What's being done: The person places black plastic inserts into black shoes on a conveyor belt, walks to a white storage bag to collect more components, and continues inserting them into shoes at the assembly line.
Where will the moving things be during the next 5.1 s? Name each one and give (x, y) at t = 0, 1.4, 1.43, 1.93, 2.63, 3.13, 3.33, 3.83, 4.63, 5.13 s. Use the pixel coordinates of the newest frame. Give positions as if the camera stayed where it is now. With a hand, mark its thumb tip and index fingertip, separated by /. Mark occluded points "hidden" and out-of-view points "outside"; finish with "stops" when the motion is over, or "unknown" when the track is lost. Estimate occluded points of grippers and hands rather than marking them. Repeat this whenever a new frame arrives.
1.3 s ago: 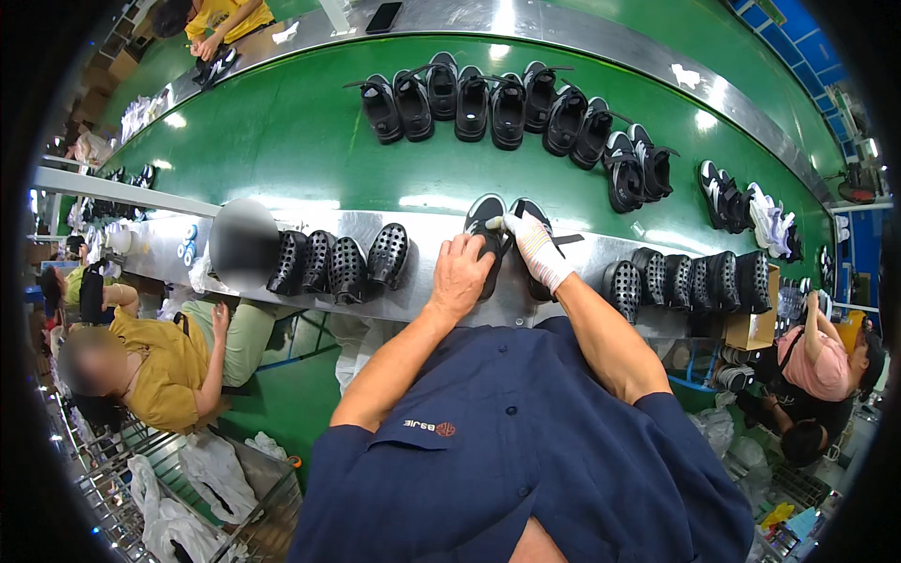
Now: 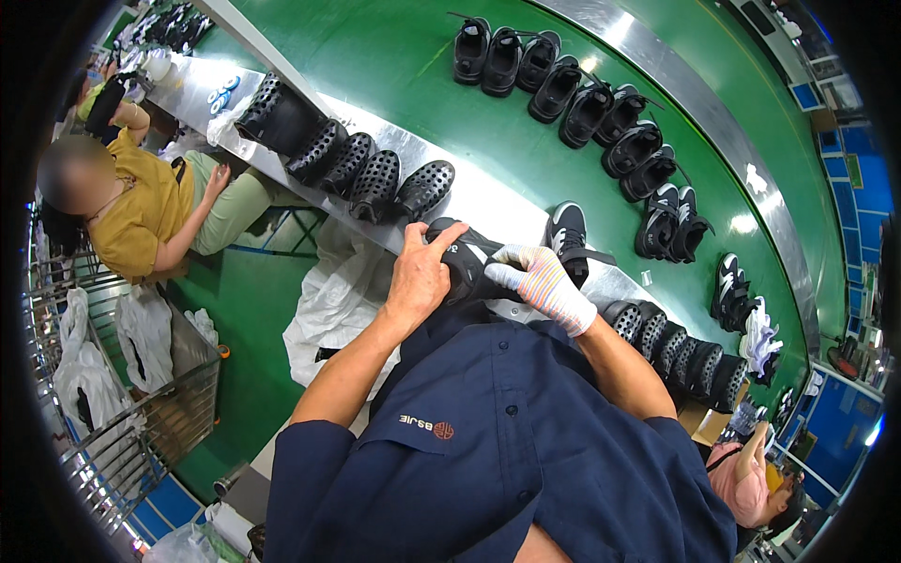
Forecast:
black sneaker with strap: (467, 263) (479, 233) (479, 233) (479, 233) (479, 233) (479, 233) (479, 233) (479, 233) (528, 184) (354, 32)
black sneaker with strap: (569, 242) (556, 245) (556, 245) (553, 245) (552, 247) (545, 246) (551, 254) (553, 253) (563, 209) (382, 44)
pair of black sneakers: (670, 225) (670, 225) (670, 225) (670, 225) (670, 225) (670, 225) (670, 225) (670, 225) (665, 201) (704, 236)
left hand: (434, 266)/(460, 225) (549, 277)/(534, 268) (548, 274)/(533, 267) (538, 272)/(523, 265) (527, 255)/(519, 269) (526, 258)/(519, 269) (534, 275)/(525, 273) (511, 279)/(515, 266) (532, 259)/(525, 238) (373, 72)/(361, 62)
right hand: (488, 270)/(488, 273) (531, 275)/(539, 283) (530, 274)/(537, 282) (522, 272)/(528, 276) (552, 264)/(551, 269) (536, 272)/(533, 280) (550, 282)/(557, 283) (541, 280)/(559, 272) (639, 221)/(660, 223) (694, 247)/(696, 254)

